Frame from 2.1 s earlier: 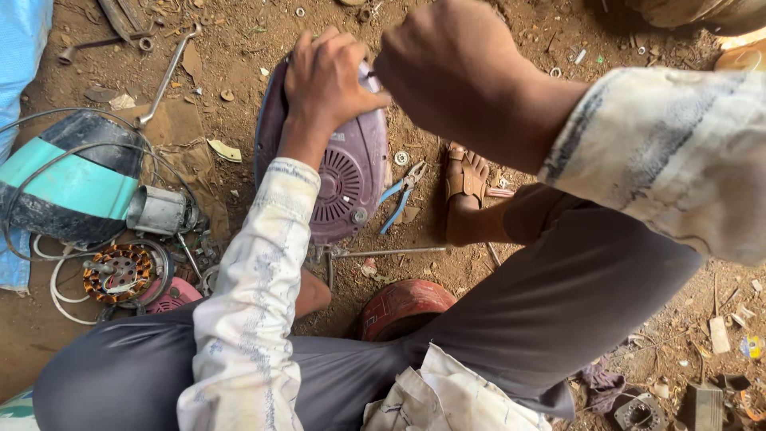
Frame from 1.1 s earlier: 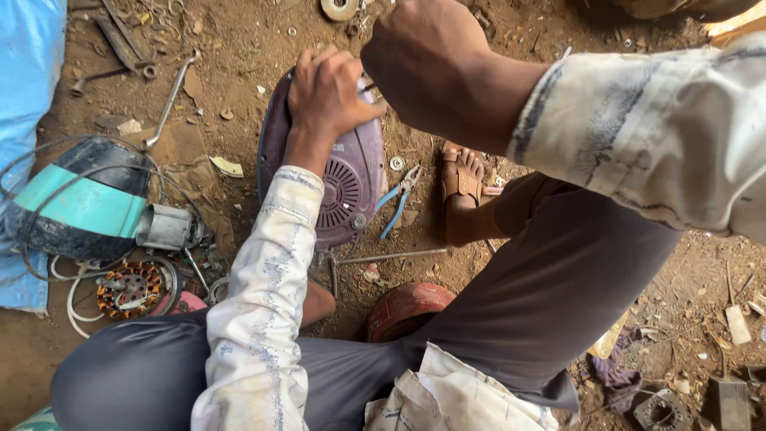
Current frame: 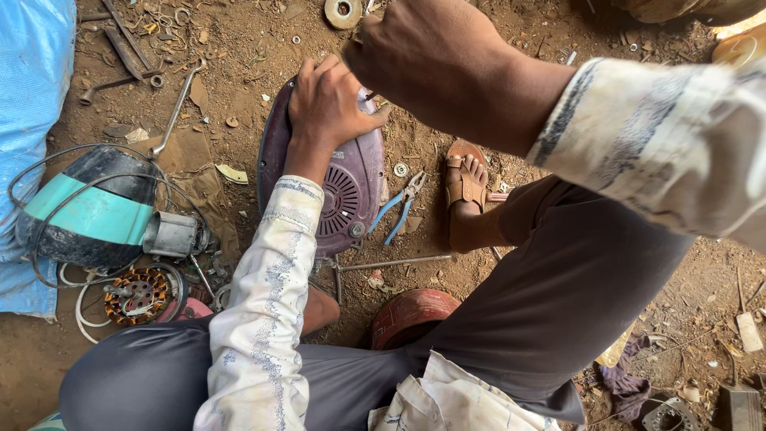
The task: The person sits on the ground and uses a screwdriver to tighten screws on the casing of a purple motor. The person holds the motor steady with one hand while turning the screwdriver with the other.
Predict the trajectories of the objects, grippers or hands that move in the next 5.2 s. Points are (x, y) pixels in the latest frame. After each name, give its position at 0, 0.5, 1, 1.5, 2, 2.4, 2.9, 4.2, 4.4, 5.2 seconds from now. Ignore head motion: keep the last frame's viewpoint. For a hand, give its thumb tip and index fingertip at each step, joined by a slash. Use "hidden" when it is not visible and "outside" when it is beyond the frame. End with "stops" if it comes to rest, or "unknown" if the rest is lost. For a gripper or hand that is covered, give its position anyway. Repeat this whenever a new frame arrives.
black-handled screwdriver: (375, 93) (400, 76) (409, 77) (403, 84) (411, 81) (388, 75) (386, 77) (396, 68) (392, 75) (389, 70)
left hand: (388, 111)/(359, 92) (383, 106)/(359, 85) (378, 97)/(369, 95) (381, 99)/(372, 98) (380, 98)/(368, 104) (372, 103)/(361, 92) (373, 112)/(355, 89) (366, 95)/(358, 98) stops
right hand: (400, 61)/(415, 59) (432, 57)/(441, 66) (420, 74)/(448, 75) (429, 78)/(448, 79) (425, 72)/(464, 75) (421, 65)/(429, 71) (425, 59)/(429, 63) (413, 60)/(425, 58) (414, 60)/(443, 64) (406, 66)/(433, 62)

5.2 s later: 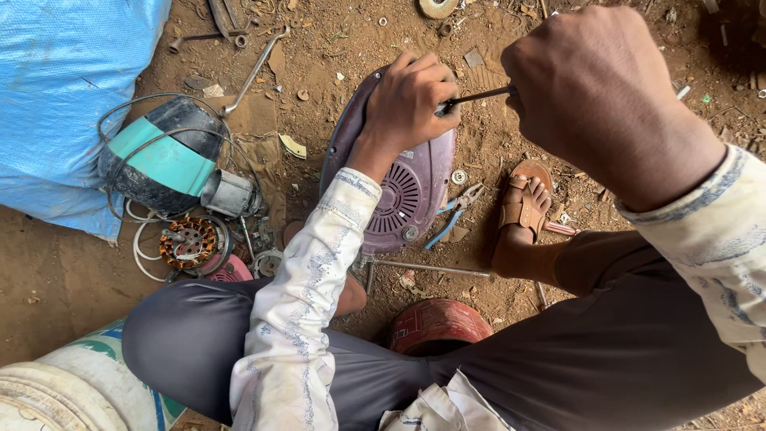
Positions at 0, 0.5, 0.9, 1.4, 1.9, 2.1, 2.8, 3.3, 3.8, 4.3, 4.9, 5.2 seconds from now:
black-handled screwdriver: (505, 90) (505, 97) (502, 94) (495, 95) (496, 101) (503, 102) (523, 109) (502, 92) (496, 91) (492, 85) (486, 79) (485, 89)
purple motor casing: (391, 163) (394, 164) (393, 161) (393, 159) (395, 166) (400, 169) (380, 168) stops
left hand: (456, 100)/(446, 102) (458, 100)/(446, 103) (456, 98)/(445, 101) (453, 101)/(444, 100) (469, 115)/(444, 93) (473, 117)/(449, 83) (452, 172)/(445, 81) (381, 196)/(380, 108) (374, 202)/(375, 112) stops
right hand: (526, 89)/(559, 93) (513, 96)/(556, 98) (517, 81)/(561, 96) (509, 83)/(552, 105) (507, 97)/(546, 107) (508, 96)/(566, 107) (529, 110)/(566, 108) (512, 82)/(519, 68) (501, 77)/(537, 88) (480, 78)/(528, 82) (461, 66)/(492, 59) (464, 102)/(486, 80)

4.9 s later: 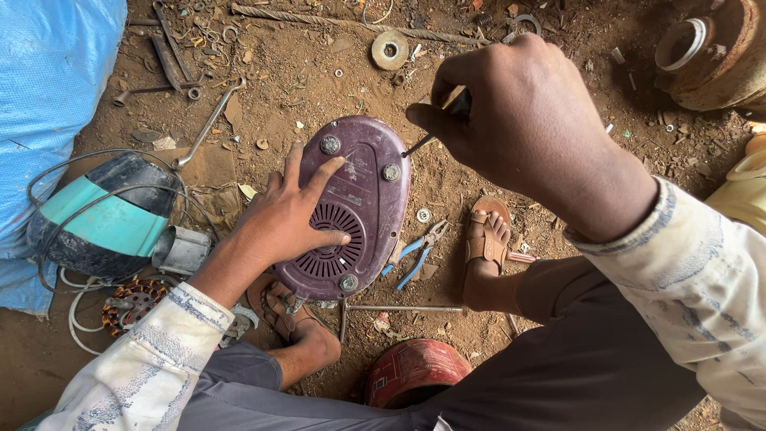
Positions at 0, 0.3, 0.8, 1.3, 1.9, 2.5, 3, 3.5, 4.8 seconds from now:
black-handled screwdriver: (445, 122) (446, 131) (436, 122) (445, 115) (452, 116) (442, 135) (435, 131) (447, 119) (432, 99)
left hand: (345, 245)/(340, 158) (345, 247)/(339, 158) (347, 245)/(341, 157) (345, 245)/(341, 157) (346, 246)/(341, 158) (347, 244)/(341, 156) (348, 245)/(341, 158) (376, 208)/(365, 154) (419, 151)/(413, 155)
right hand: (421, 112)/(449, 104) (428, 144)/(446, 123) (403, 136)/(445, 133) (431, 109)/(449, 110) (434, 116)/(466, 129) (441, 134)/(444, 128) (433, 92)/(503, 110) (423, 131)/(429, 77) (410, 97)/(431, 80)

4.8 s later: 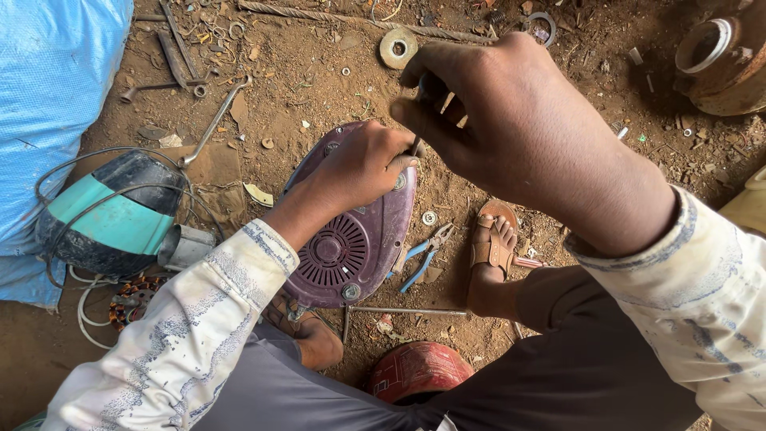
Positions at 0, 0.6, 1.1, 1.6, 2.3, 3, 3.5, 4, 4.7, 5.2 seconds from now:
black-handled screwdriver: (424, 114) (416, 113) (417, 150) (423, 139) (415, 145) (398, 156) (386, 165) (392, 161) (394, 161) (400, 159)
left hand: (415, 157)/(409, 162) (399, 153)/(397, 161) (411, 157)/(413, 160) (404, 193)/(406, 141) (404, 192)/(399, 146) (406, 191)/(402, 146) (410, 194)/(407, 146) (411, 188)/(410, 136) stops
right hand: (400, 113)/(422, 94) (415, 132)/(436, 104) (424, 140)/(433, 112) (430, 122)/(462, 126) (431, 128)/(462, 142) (404, 164)/(413, 142) (415, 155)/(435, 147) (410, 141)/(418, 135) (414, 144)/(444, 143) (423, 144)/(437, 144)

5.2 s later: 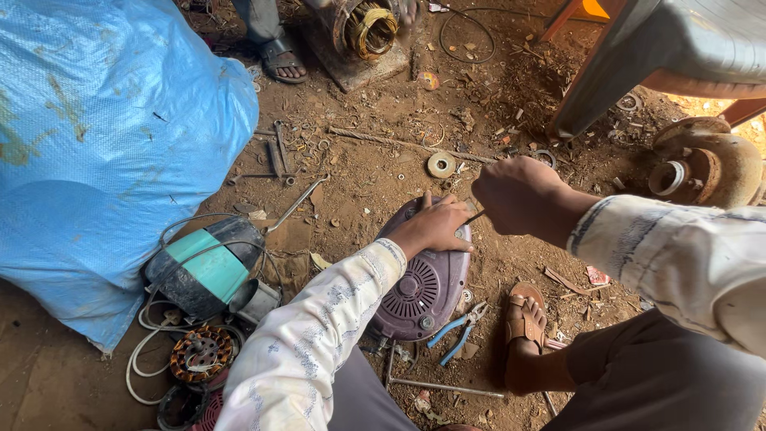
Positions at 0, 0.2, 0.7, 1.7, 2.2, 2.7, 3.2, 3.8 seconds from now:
black-handled screwdriver: (481, 214) (480, 213) (480, 216) (472, 217) (485, 215) (493, 208) stops
left hand: (471, 253)/(470, 213) (471, 252)/(469, 213) (469, 253)/(468, 216) (467, 250)/(466, 208) (467, 249)/(466, 197) (465, 249)/(465, 197) (462, 245)/(460, 196) (461, 222)/(464, 216)
right hand: (500, 204)/(511, 205) (500, 207)/(506, 203) (504, 215)/(508, 207) (491, 204)/(495, 192) (500, 195)/(510, 191) (500, 185)/(516, 187) (503, 176)/(526, 191) (496, 181)/(502, 170)

